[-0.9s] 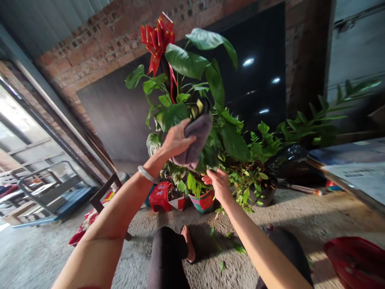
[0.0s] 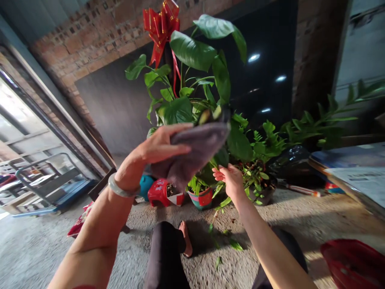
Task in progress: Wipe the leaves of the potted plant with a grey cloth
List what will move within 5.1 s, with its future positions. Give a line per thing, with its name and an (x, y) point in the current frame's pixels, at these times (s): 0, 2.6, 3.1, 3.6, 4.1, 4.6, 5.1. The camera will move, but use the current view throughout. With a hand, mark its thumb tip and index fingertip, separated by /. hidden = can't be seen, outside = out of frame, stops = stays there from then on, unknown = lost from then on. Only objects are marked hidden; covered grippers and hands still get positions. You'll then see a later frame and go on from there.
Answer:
grey cloth with yellow lining: (192, 151) (235, 183) (222, 181) (224, 168) (224, 217) (188, 162) (187, 181)
left hand: (193, 149)/(198, 131) (245, 170)/(254, 163) (230, 171)/(238, 165) (228, 160)/(235, 149) (226, 208)/(238, 203) (188, 160)/(189, 148) (189, 172)/(193, 161)
right hand: (216, 166)/(217, 169) (225, 177)/(225, 171) unknown

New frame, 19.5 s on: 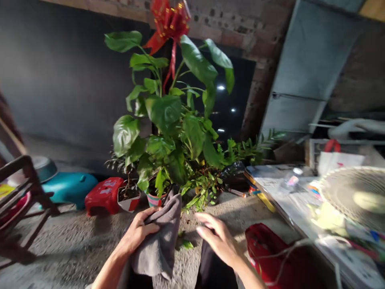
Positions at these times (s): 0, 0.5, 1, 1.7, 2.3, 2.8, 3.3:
grey cloth with yellow lining: (161, 237) hidden hidden (188, 195) (203, 200) (193, 214) (205, 200)

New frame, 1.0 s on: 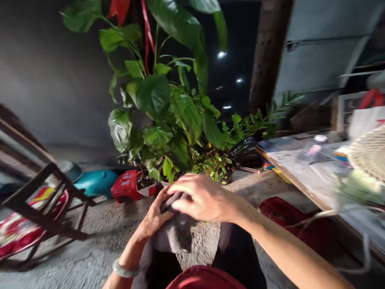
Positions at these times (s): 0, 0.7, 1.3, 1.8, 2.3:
grey cloth with yellow lining: hidden (190, 180) (206, 183) (196, 199) (208, 184)
right hand: (173, 203)/(168, 198) (192, 203)/(195, 184) (202, 194)/(203, 188) (195, 181)/(199, 181) (206, 176)/(211, 177)

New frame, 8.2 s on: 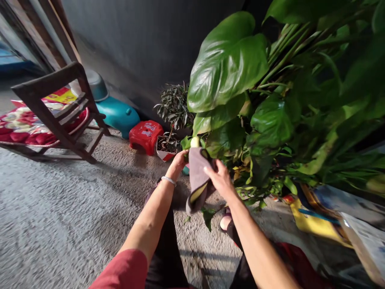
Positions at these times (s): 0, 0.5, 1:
grey cloth with yellow lining: (198, 177) (198, 223) (314, 246)
left hand: (190, 149)/(190, 150) (195, 155)/(197, 160) (226, 201)/(223, 209)
right hand: (204, 166)/(205, 160) (204, 217)/(201, 208) (326, 249)/(321, 241)

